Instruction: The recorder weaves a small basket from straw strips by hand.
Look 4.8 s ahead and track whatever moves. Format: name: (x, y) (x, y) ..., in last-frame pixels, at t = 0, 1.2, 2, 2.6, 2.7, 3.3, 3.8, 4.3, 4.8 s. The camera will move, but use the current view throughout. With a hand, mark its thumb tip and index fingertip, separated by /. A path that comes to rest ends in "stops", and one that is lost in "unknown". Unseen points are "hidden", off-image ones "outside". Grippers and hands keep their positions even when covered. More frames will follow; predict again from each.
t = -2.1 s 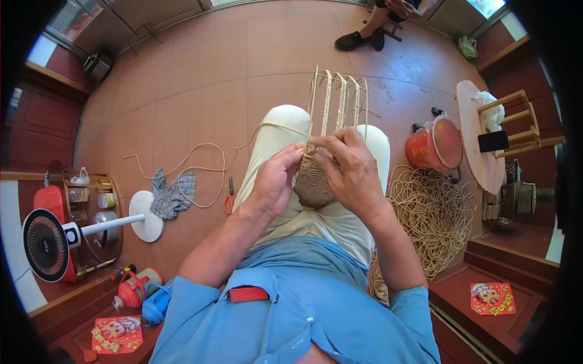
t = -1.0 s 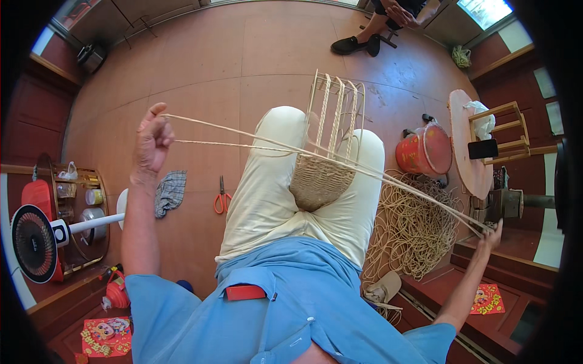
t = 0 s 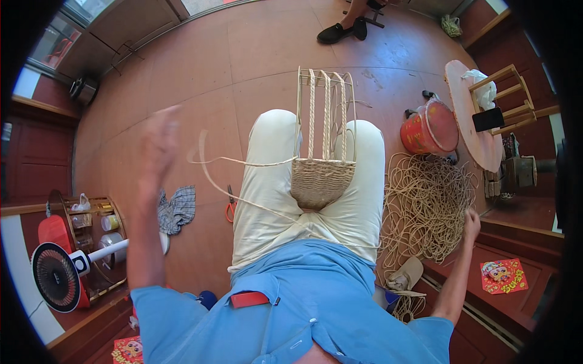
partly woven straw basket: (323, 155) (315, 153) (309, 151) (314, 159) stops
long straw weaving strand: (228, 193) (260, 147) (284, 147) (316, 142) (318, 144) (339, 91) (303, 107) (299, 121) (327, 144)
left hand: (173, 123)/(175, 108) (280, 152)/(291, 149) (282, 151)/(282, 132) (288, 158)/(292, 150) (287, 161)/(293, 153) (303, 159)/(304, 155) stops
right hand: (466, 211)/(467, 209) (369, 152)/(370, 147) (286, 148)/(303, 149) (342, 153)/(344, 177) (345, 152)/(345, 177) (354, 106)/(342, 114) (332, 120)/(328, 89) (328, 148)/(308, 110) (354, 165)/(345, 153)

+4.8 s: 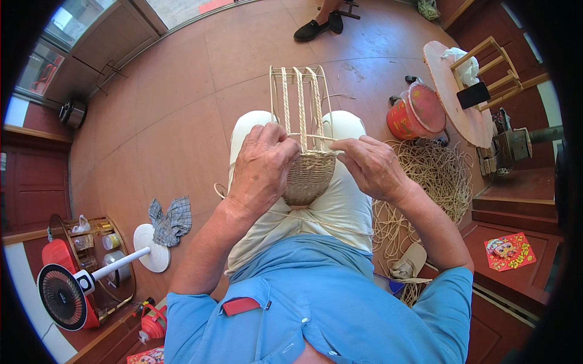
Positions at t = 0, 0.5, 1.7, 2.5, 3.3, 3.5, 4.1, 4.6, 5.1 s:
partly woven straw basket: (308, 153) (304, 140) (298, 133) (299, 130) (303, 149) (303, 149) (303, 149) (302, 147) (302, 153)
long straw weaving strand: (314, 136) (318, 123) (356, 140) (371, 134) (354, 109) (331, 109) (326, 105) (327, 92) (336, 99)
left hand: (292, 155)/(294, 151) (311, 169)/(322, 149) (341, 159)/(341, 151) (326, 151)/(326, 148) (292, 127)/(293, 135) (292, 126)/(293, 133) (290, 122)/(290, 131) (295, 103)/(295, 111) (324, 110)/(324, 115)
right hand: (342, 155)/(332, 144) (344, 129)/(342, 121) (371, 146)/(371, 131) (432, 143)/(434, 130) (462, 155)/(464, 145) (347, 155)/(338, 148) (414, 151)/(417, 137) (319, 146)/(328, 132) (318, 140)/(323, 123)

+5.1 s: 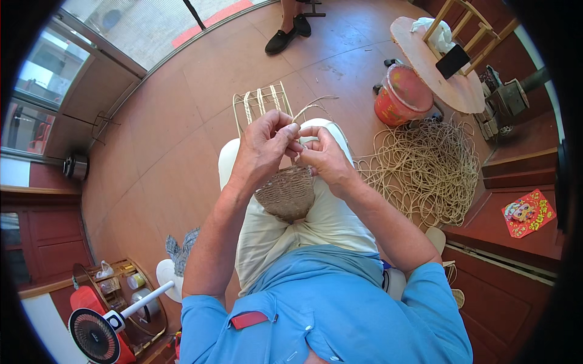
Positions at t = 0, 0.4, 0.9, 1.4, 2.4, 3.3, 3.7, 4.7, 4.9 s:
partly woven straw basket: (282, 171) (288, 169) (288, 169) (288, 169) (288, 169) (286, 176) (287, 178) (274, 170) (270, 170)
long straw weaving strand: (305, 109) (314, 141) (391, 136) (322, 147) (312, 134) (315, 112) (311, 109) (251, 133) (253, 100)
left hand: (294, 124)/(296, 129) (290, 140)/(294, 132) (299, 148)/(296, 154) (274, 152)/(276, 160) (277, 147)/(277, 155) (300, 117)/(295, 116) (290, 122)/(288, 118) (226, 141)/(225, 144) (242, 108)/(246, 113)
right hand: (297, 154)/(301, 135) (329, 139)/(331, 133) (495, 138)/(498, 144) (388, 149)/(382, 135) (368, 161)/(358, 144) (312, 178)/(304, 154) (310, 176)/(304, 157) (289, 184)/(276, 161) (285, 186)/(274, 160)

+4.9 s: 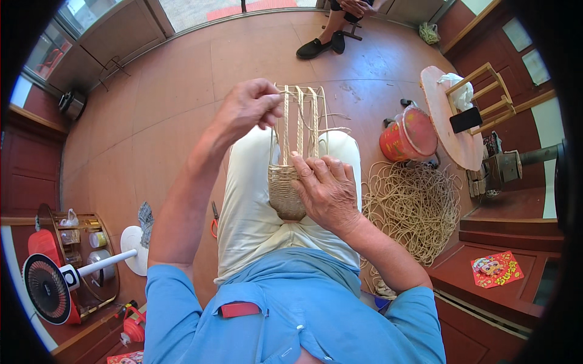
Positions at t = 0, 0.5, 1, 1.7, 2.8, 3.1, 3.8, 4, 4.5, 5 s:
partly woven straw basket: (290, 164) (290, 163) (287, 166) (301, 134) (295, 131) (297, 131) (296, 131) (295, 132) (300, 137) (291, 169)
long straw weaving strand: (290, 94) (304, 138) (269, 147) (182, 153) (346, 159) (212, 138) (251, 140) (202, 162) (204, 158) (226, 159)
left hand: (280, 97)/(279, 103) (294, 122)/(289, 116) (245, 147)/(252, 142) (105, 149)/(106, 154) (249, 139)/(252, 141) (175, 140)/(180, 150) (232, 143)/(236, 150) (179, 147)/(179, 147) (262, 168)/(269, 158) (265, 161)/(276, 154)
right hand: (297, 183)/(295, 155) (298, 180)/(295, 157) (294, 179)/(291, 161) (268, 163)/(276, 166) (264, 162)/(274, 166) (265, 162)/(274, 167) (264, 161)/(273, 166) (264, 162)/(273, 168) (273, 161)/(281, 165) (293, 161)/(289, 152)

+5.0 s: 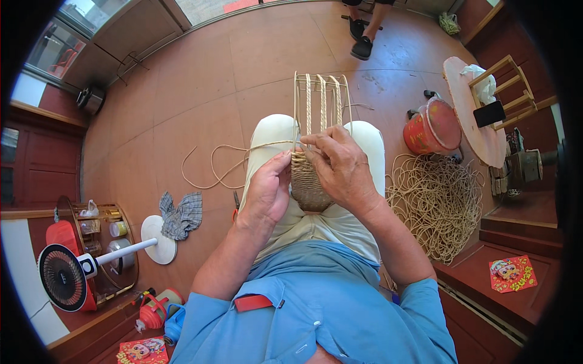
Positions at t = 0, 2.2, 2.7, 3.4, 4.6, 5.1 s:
partly woven straw basket: (312, 159) (329, 150) (322, 151) (322, 155) (326, 155) (327, 155)
long straw weaving strand: (246, 149) (359, 116) (325, 105) (324, 97) (383, 99) (322, 83)
left hand: (285, 151)/(297, 143) (297, 142)/(295, 142) (293, 143)/(295, 147) (292, 143)/(307, 146) (315, 145)/(310, 144) (319, 146)/(312, 145)
right hand: (313, 151)/(309, 142) (506, 156)/(501, 152) (335, 145)/(328, 131) (305, 139)/(315, 141) (442, 99)/(432, 92) (342, 136)/(336, 107)

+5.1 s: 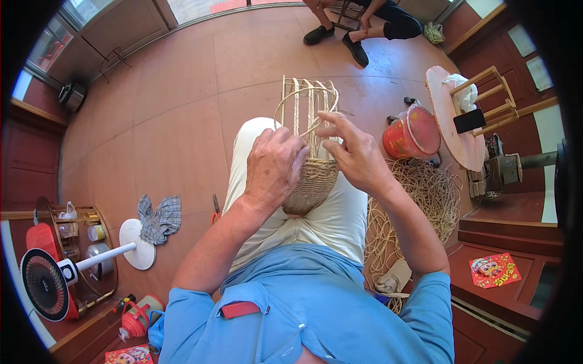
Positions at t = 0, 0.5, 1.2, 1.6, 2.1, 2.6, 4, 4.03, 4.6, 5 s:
partly woven straw basket: (313, 159) (311, 160) (309, 142) (306, 151) (303, 157) (307, 156) stops
long straw weaving strand: (310, 88) (309, 89) (325, 122) (324, 136) (340, 166) (401, 181) (368, 192) (368, 191) (347, 161) (348, 145)
left hand: (305, 150)/(298, 149) (303, 158)/(299, 156) (317, 170)/(329, 154) (323, 182)/(329, 171) (323, 190)/(327, 177) (343, 183)/(343, 179) (317, 176)/(317, 174) (317, 175)/(317, 173) (315, 169)/(313, 167) (319, 161)/(320, 153)
right hand: (329, 141)/(324, 112) (313, 138)/(308, 102) (338, 127)/(339, 122) (336, 156)/(334, 140) (366, 170)/(363, 160) (469, 196)/(474, 196) (461, 204)/(461, 205) (466, 211)/(467, 214) (325, 176)/(325, 163) (322, 169)/(325, 152)

